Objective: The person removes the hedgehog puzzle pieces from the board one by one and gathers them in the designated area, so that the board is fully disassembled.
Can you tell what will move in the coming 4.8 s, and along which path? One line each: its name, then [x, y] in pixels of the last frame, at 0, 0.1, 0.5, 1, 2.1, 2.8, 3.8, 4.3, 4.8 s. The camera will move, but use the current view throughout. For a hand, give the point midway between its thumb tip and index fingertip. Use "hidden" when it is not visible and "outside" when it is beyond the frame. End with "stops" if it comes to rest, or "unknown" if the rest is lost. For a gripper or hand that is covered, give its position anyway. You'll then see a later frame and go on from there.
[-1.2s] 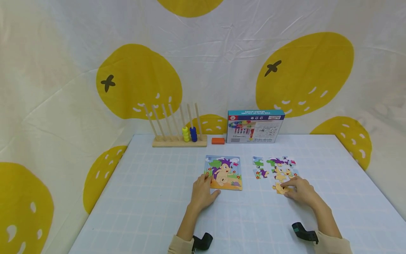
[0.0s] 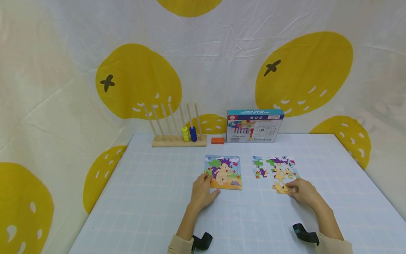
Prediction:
right hand: [289, 192] [290, 192] [288, 192] [285, 193] [288, 192] [288, 193] [288, 193] [275, 181] [239, 172]

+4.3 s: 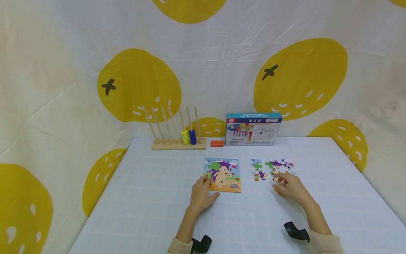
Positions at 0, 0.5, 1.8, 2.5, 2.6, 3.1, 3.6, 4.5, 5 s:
orange corner puzzle piece with red spot: [211, 186] [211, 186] [209, 184] [208, 182] [208, 182] [209, 182] [237, 179] [263, 190] [263, 190]
right hand: [274, 183] [238, 174] [212, 185] [211, 184] [211, 184] [213, 184] [241, 182] [265, 194] [262, 195]

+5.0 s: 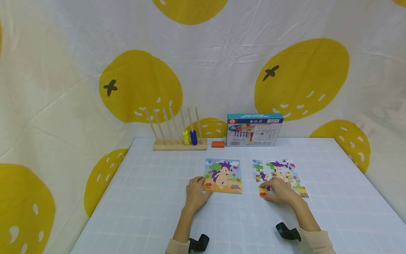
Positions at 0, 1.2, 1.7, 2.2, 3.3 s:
right hand: [263, 196] [263, 193] [263, 192] [263, 192] [256, 177]

